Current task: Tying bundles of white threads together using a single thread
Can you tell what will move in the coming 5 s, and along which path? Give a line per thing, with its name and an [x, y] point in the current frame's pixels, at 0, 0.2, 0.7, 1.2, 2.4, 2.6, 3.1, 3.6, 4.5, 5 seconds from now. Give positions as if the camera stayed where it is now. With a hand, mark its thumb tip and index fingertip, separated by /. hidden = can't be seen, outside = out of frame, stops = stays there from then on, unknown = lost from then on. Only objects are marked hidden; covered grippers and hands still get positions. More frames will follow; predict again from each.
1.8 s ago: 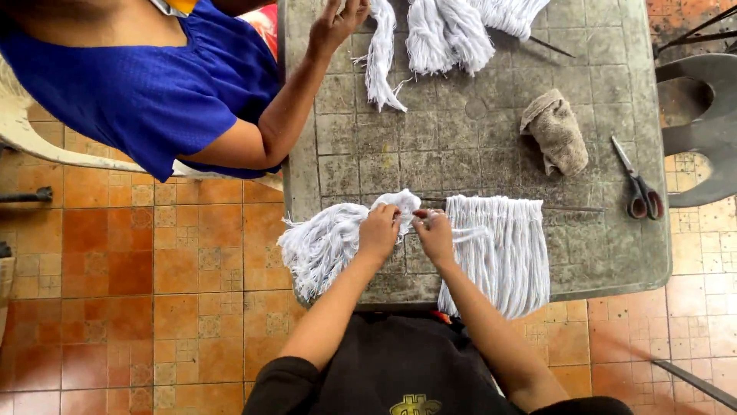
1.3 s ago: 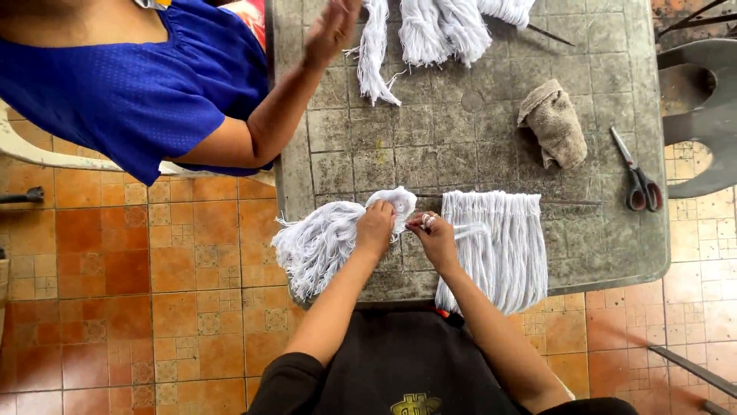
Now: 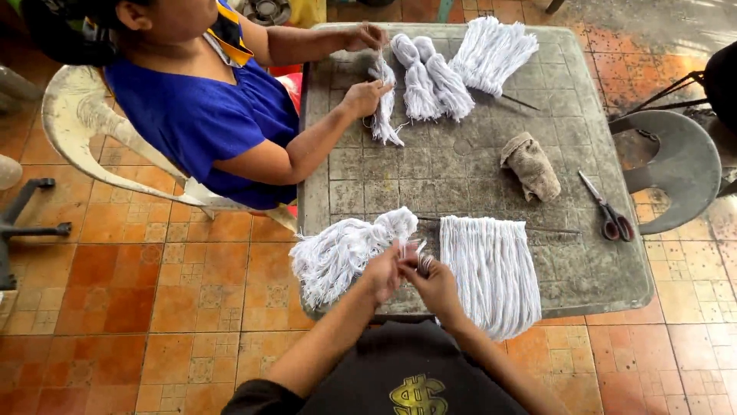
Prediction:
thin bunch of white threads: [423, 261] [422, 292] [443, 250] [458, 231] [428, 250] [422, 251] [541, 208] [480, 226] [403, 236] [410, 233]
left hand: [394, 239]/[418, 252] [406, 218]/[416, 230] [415, 251]/[416, 267] [385, 277]/[384, 294] [417, 261]/[400, 243] [417, 266]/[400, 247] [337, 237]/[342, 232] [355, 228]/[362, 224] [374, 243]/[374, 240] [395, 251]/[385, 244]
right hand: [398, 268]/[397, 265] [411, 298]/[408, 295] [439, 238]/[429, 233] [456, 222]/[448, 218] [419, 255]/[407, 250] [416, 254]/[401, 252] [545, 188]/[538, 190] [463, 227]/[467, 219] [381, 250]/[382, 244] [386, 239]/[392, 236]

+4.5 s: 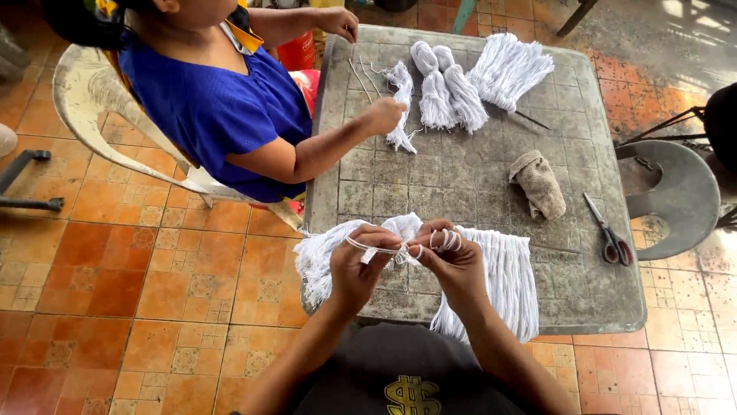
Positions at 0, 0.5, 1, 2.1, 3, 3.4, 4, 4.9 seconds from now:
thin bunch of white threads: [428, 241] [436, 239] [428, 237] [431, 240] [447, 366] [498, 377] [440, 226] [432, 236]
left hand: [400, 245]/[400, 242] [421, 255]/[411, 248] [413, 240]/[419, 232] [391, 230]/[386, 226] [406, 241]/[413, 232] [407, 241]/[414, 232] [415, 234]/[423, 231] [433, 251]/[420, 240]
right hand: [405, 253]/[405, 247] [410, 243]/[416, 240] [423, 242]/[419, 245] [417, 244]/[414, 246] [490, 326]/[475, 346] [484, 276]/[467, 273] [406, 249]/[413, 247] [457, 215]/[424, 210]

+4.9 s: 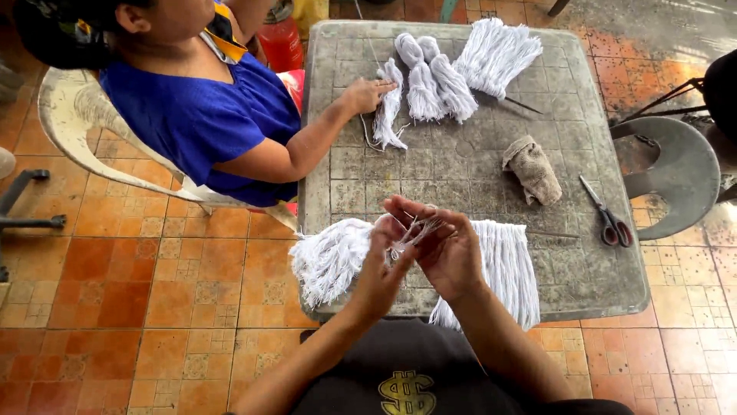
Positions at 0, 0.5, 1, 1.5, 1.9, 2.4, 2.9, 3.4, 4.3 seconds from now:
thin bunch of white threads: [415, 233] [475, 256] [449, 236] [431, 232] [433, 235] [445, 243] [497, 256] [532, 210] [433, 253]
left hand: [415, 247]/[405, 237] [383, 270]/[381, 270] [400, 233]/[404, 227] [401, 224]/[402, 222] [397, 231]/[398, 225] [376, 245]/[384, 240] [386, 229]/[396, 222] [362, 240]/[362, 235] [419, 252]/[413, 264]
right hand: [437, 210]/[404, 207] [563, 220]/[559, 216] [454, 221]/[439, 216] [395, 233]/[398, 222] [401, 247]/[405, 226] [419, 252]/[424, 249] [471, 274]/[475, 271] [493, 206]/[500, 198] [426, 245]/[420, 244]

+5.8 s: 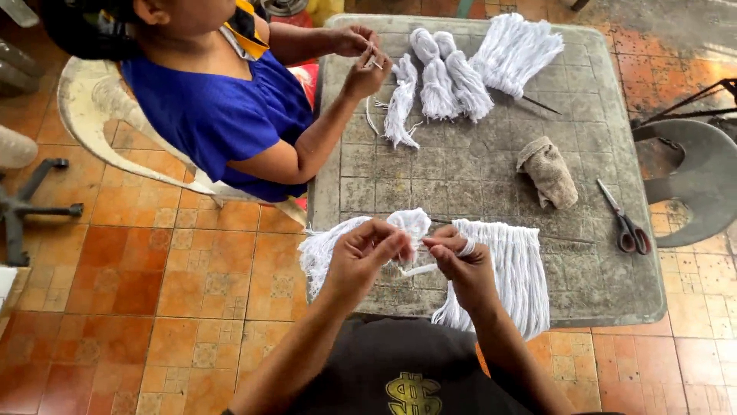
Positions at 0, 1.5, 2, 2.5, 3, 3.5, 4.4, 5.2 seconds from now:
thin bunch of white threads: [447, 254] [575, 221] [446, 242] [414, 229] [418, 257] [433, 245] stops
left hand: [410, 240]/[411, 244] [337, 241]/[340, 240] [400, 240]/[404, 244] [382, 268]/[385, 272] [389, 256]/[393, 253] [410, 262]/[403, 259] [399, 244]/[399, 246] [392, 248]/[392, 254]
right hand: [430, 247]/[424, 240] [569, 195]/[568, 204] [447, 225]/[418, 230] [380, 241]/[380, 240] [398, 264]/[401, 255] [407, 246]/[412, 243] [420, 240]/[413, 249] [417, 242]/[403, 248]

